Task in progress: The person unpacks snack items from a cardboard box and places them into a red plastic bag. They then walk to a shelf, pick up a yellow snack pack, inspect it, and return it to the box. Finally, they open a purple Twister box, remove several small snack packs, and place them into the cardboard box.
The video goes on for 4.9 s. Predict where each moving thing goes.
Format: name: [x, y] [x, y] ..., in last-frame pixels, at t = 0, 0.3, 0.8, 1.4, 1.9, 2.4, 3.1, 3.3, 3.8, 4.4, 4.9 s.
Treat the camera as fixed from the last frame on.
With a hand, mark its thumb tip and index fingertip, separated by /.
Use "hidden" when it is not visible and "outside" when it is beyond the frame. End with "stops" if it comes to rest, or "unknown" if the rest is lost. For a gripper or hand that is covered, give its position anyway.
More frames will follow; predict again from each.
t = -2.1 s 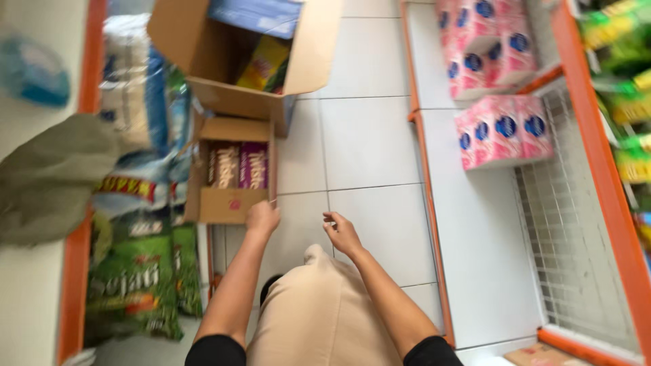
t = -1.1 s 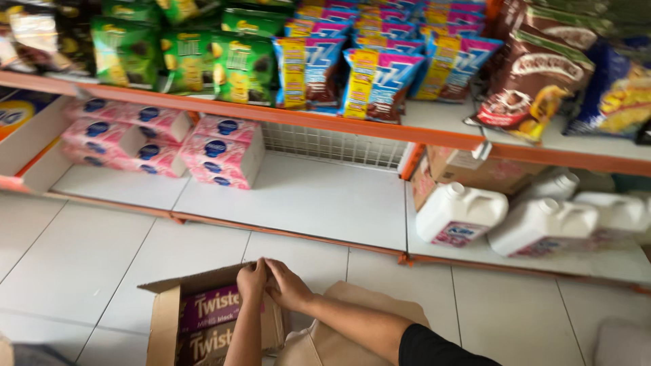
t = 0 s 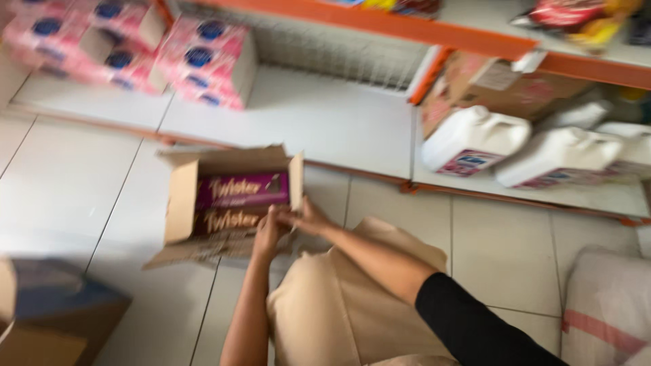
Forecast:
small brown cardboard carton: [234, 206] [239, 203] [259, 215] [249, 225] [250, 226] [248, 225] [252, 223] [256, 220] [265, 217] [261, 217] [269, 215]
purple Twister Minis box: [242, 189] [242, 189] [242, 189] [235, 213] [233, 214] [227, 214] [236, 210] [237, 210] [243, 207] [244, 205] [234, 199]
left hand: [272, 202]/[292, 205] [267, 227]/[251, 218] [272, 247]/[270, 240] [248, 256]/[188, 261] [251, 252]/[188, 258] [254, 253]/[191, 260] [253, 254]/[195, 252] [255, 254]/[199, 250] [260, 249]/[206, 241] [258, 249]/[209, 239] [265, 249]/[216, 241]
right hand: [276, 214]/[289, 192] [308, 198]/[309, 181] [331, 177]/[329, 153] [273, 190]/[285, 169] [269, 188]/[278, 179] [288, 197]/[269, 163] [294, 194]/[276, 166] [297, 196]/[279, 169] [273, 218]/[247, 189] [271, 216]/[236, 197] [277, 198]/[248, 174]

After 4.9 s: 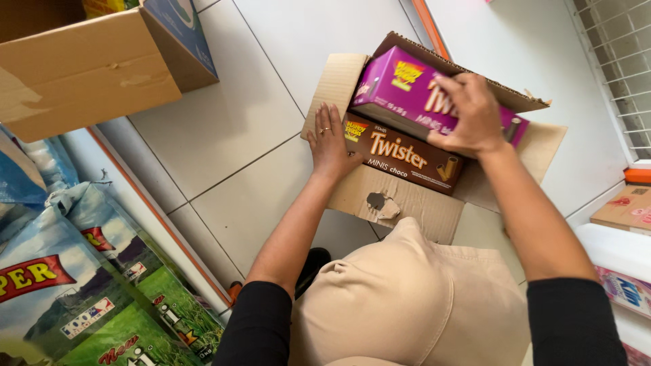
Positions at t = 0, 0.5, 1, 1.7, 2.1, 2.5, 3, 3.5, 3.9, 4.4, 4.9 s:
small brown cardboard carton: [415, 140] [412, 143] [401, 158] [548, 189] stops
purple Twister Minis box: [439, 102] [494, 89] [507, 149] outside hidden hidden hidden hidden hidden hidden hidden
left hand: [360, 156]/[331, 105] [358, 155]/[329, 104] [362, 142]/[328, 89] [404, 97]/[441, 102] unknown
right hand: [430, 129]/[441, 79] [503, 129]/[541, 69] [501, 194]/[592, 145] [603, 257]/outside unknown

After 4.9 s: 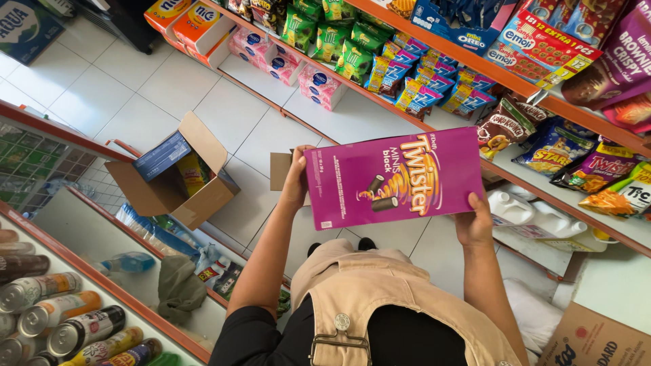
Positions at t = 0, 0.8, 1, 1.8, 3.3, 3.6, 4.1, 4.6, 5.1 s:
purple Twister Minis box: [394, 178] [454, 170] [463, 166] [424, 198] [416, 194] [413, 193] [413, 191] [417, 191] [425, 192]
left hand: [303, 158]/[313, 151] [379, 175]/[386, 160] [389, 175]/[399, 150] [383, 196]/[386, 174] [359, 223]/[360, 213] [361, 218]/[359, 215] [366, 222]/[375, 207] [368, 224]/[369, 217] [366, 219]/[371, 209]
right hand: [473, 195]/[467, 172] [549, 140]/[521, 124] [564, 124]/[530, 110] [474, 173]/[481, 152] [445, 187]/[449, 168] [445, 186]/[452, 168] [441, 183]/[439, 161] [449, 187]/[454, 170] [452, 197]/[479, 176]

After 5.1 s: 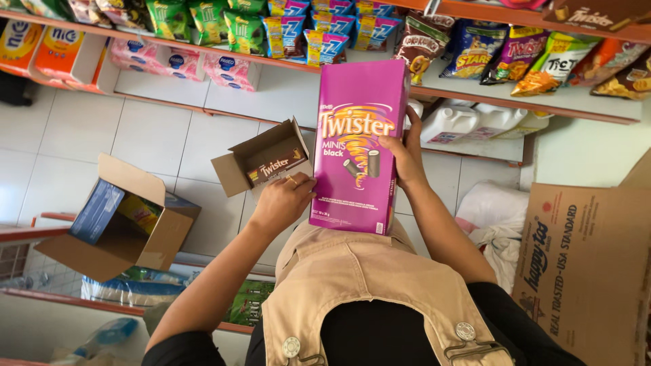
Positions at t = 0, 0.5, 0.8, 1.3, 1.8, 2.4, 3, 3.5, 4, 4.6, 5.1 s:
purple Twister Minis box: [358, 145] [357, 148] [357, 149] [362, 144] [364, 129] [347, 139] [327, 166] [333, 171] [363, 175] [382, 172] [386, 182]
left hand: [313, 196]/[313, 184] [314, 192]/[313, 184] [313, 190]/[312, 188] [314, 186]/[312, 180] [332, 143]/[308, 87] [332, 146]/[299, 103] [320, 160]/[289, 129] [317, 169]/[286, 132] [341, 170]/[316, 131] [357, 160]/[340, 122] [365, 175]/[344, 135]
right hand: [385, 141]/[405, 108] [379, 141]/[402, 106] [377, 141]/[400, 108] [390, 136]/[406, 104] [408, 129]/[386, 106] [349, 172]/[352, 166] [312, 206]/[315, 201] [311, 217]/[322, 211] [342, 222]/[351, 215] [362, 207]/[367, 204] [369, 220]/[376, 217]

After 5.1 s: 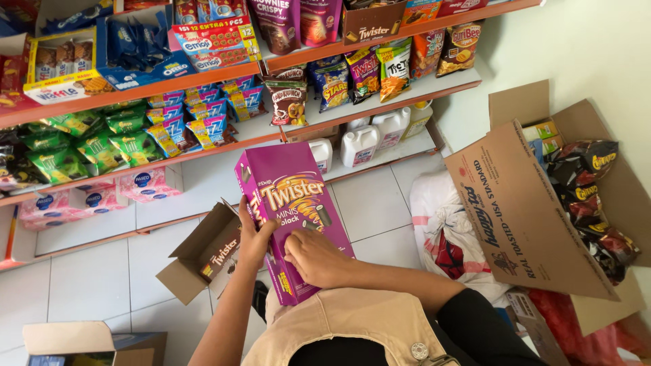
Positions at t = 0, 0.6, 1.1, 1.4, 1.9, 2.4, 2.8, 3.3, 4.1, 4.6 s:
purple Twister Minis box: [293, 219] [290, 221] [298, 214] [302, 211] [295, 211] [297, 210] [297, 207] [297, 212] [302, 204] [303, 204]
left hand: [275, 221]/[246, 196] [275, 223]/[242, 203] [286, 217]/[250, 195] [293, 214]/[253, 190] [288, 211]/[250, 192] [289, 210]/[250, 192] [294, 208]/[250, 188] [293, 211]/[248, 188] [291, 219]/[249, 184] [296, 220]/[249, 186]
right hand: [287, 259]/[292, 253] [295, 259]/[294, 255] [301, 252]/[305, 248] [306, 248]/[310, 244] [305, 251]/[304, 245] [305, 245]/[309, 242] [303, 251]/[308, 251] [292, 233]/[295, 231] [281, 205]/[271, 191] [283, 214]/[278, 200]

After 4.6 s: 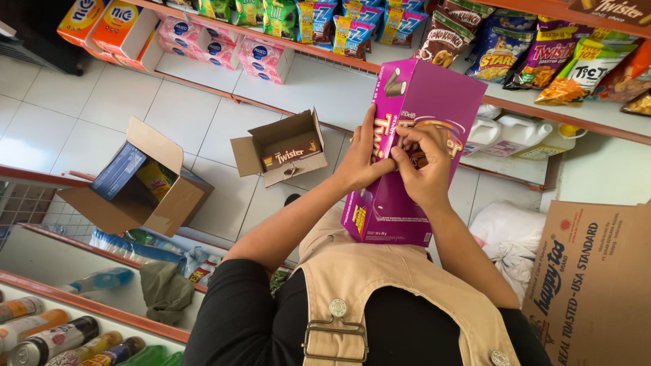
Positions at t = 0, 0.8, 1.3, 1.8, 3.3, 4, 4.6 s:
left hand: [392, 163]/[369, 105] [393, 165]/[371, 105] [395, 167]/[373, 108] [398, 163]/[378, 101] [377, 159]/[381, 107] [386, 154]/[380, 106] [392, 157]/[381, 108]
right hand: [392, 149]/[397, 133] [406, 139]/[408, 128] [407, 132]/[410, 135] [417, 133]/[419, 125] [403, 179]/[389, 168] [429, 164]/[419, 164] [460, 153]/[444, 158]

